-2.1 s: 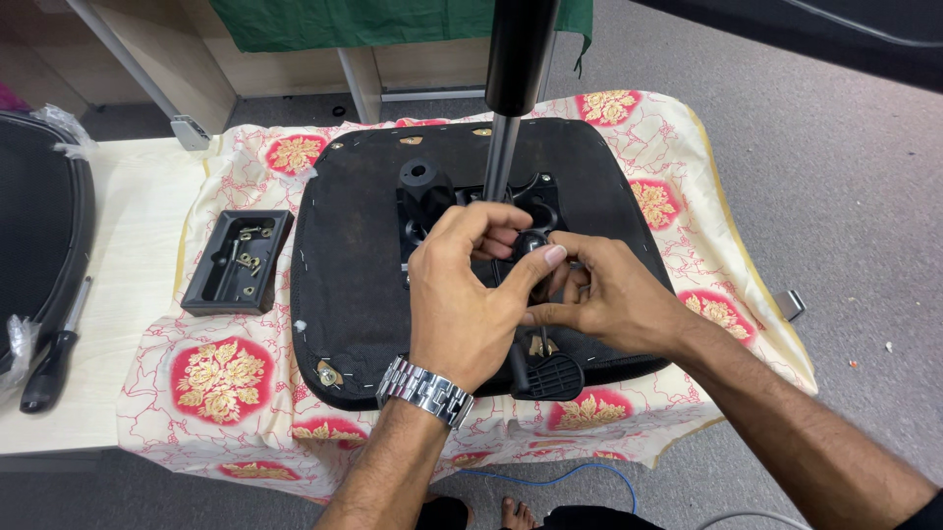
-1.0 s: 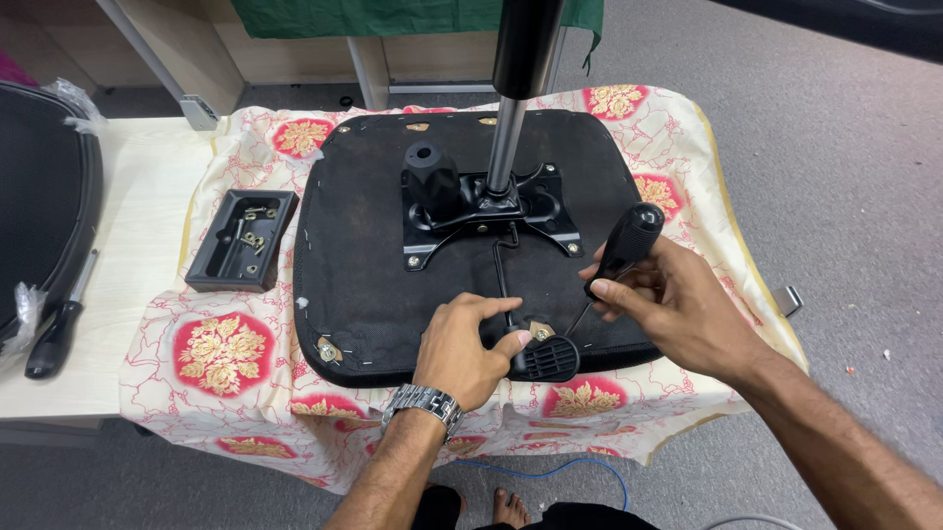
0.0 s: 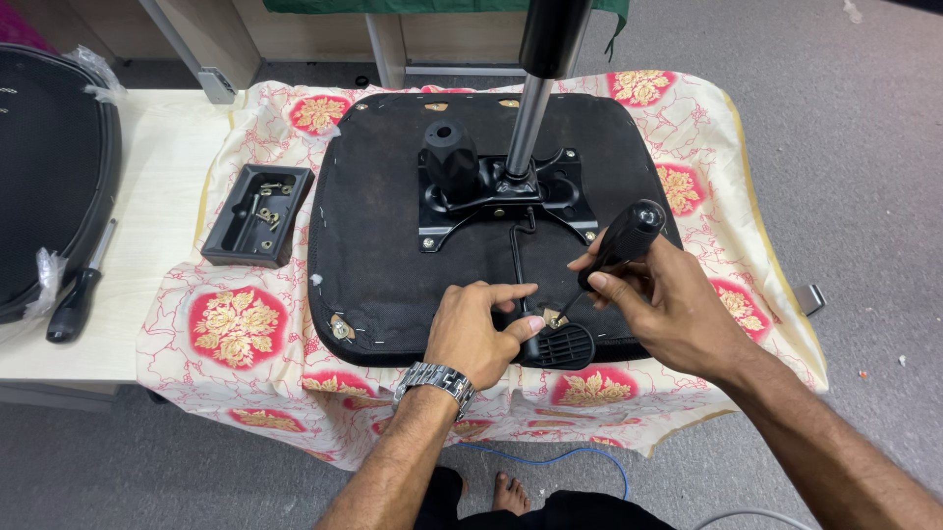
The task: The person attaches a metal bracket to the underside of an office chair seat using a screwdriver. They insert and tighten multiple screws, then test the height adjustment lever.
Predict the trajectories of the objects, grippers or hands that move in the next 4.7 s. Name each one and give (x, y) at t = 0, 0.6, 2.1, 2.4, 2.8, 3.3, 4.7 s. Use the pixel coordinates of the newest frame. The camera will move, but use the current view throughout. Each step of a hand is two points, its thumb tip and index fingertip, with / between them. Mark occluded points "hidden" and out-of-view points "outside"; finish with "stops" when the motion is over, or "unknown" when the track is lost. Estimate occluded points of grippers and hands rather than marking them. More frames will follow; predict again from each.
black-handled screwdriver: (611, 256) (581, 257) (599, 232) (579, 228) (593, 233) (604, 233) (610, 246)
left hand: (541, 325)/(533, 292) (541, 274)/(532, 257) (600, 214)/(610, 202) (619, 218)/(586, 189) (579, 191)/(613, 200) (638, 232)/(601, 206) (515, 230)/(518, 224)
right hand: (597, 282)/(595, 259) (559, 296)/(584, 272) (573, 286)/(589, 292) (568, 274)/(584, 268) (564, 279)/(572, 263) (567, 284)/(599, 279) (582, 278)/(593, 265)

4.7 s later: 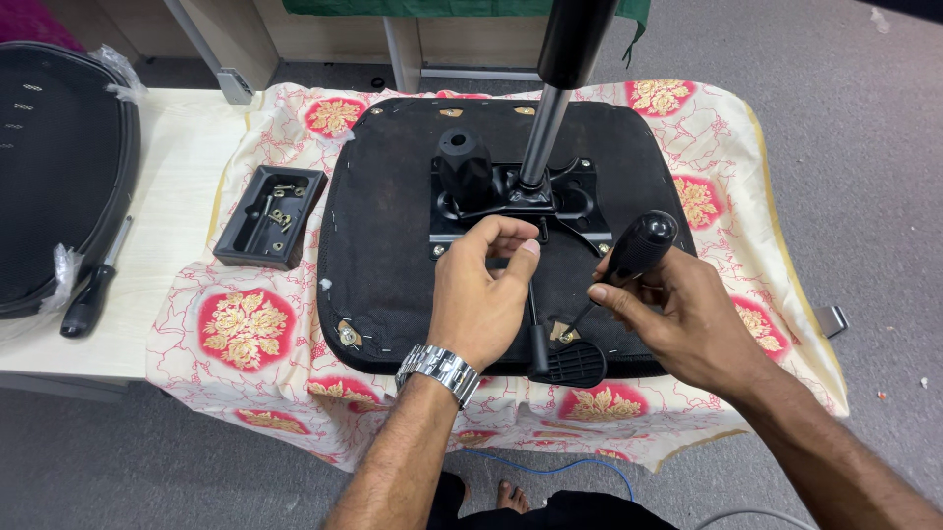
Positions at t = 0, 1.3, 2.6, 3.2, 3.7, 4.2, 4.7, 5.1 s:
black-handled screwdriver: (626, 264) (556, 250) (635, 251) (616, 253) (611, 263) (607, 259) (585, 282) (616, 275)
left hand: (529, 245)/(532, 238) (617, 225)/(592, 211) (642, 264)/(610, 231) (661, 256)/(616, 229) (619, 246)/(652, 235) (514, 278)/(507, 279) (411, 361)/(325, 278) (413, 361)/(322, 278)
right hand: (596, 296)/(607, 282) (571, 301)/(593, 287) (590, 309)/(588, 275) (583, 314)/(587, 297) (576, 320)/(613, 304) (605, 287)/(591, 233) (611, 295)/(621, 263) (617, 289)/(680, 269)

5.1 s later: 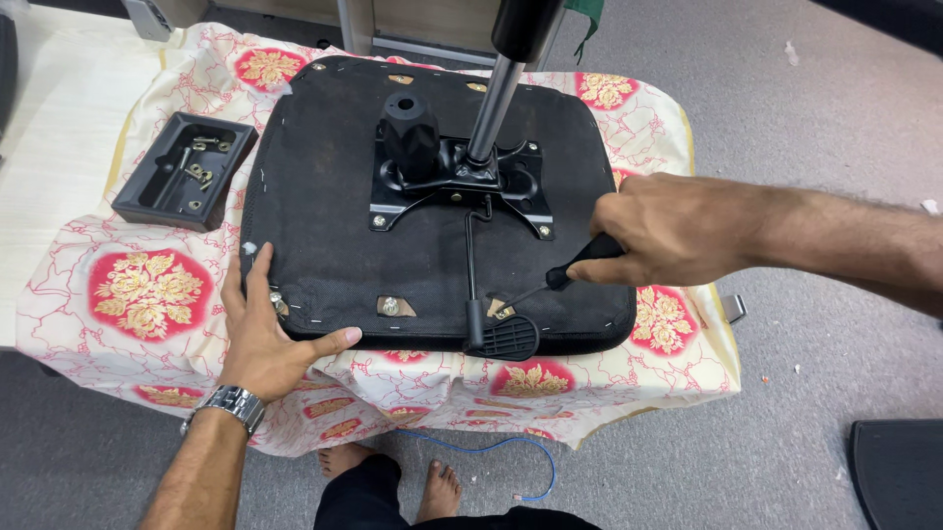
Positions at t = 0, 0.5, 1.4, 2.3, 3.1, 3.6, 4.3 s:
black-handled screwdriver: (578, 264) (563, 263) (535, 255) (522, 256) (539, 261) (542, 260) (572, 271)
right hand: (579, 277)/(638, 261) (582, 287)/(583, 252) (530, 265)/(566, 225) (521, 268)/(538, 238) (536, 278)/(563, 257) (530, 270)/(566, 243) (567, 266)/(612, 253)

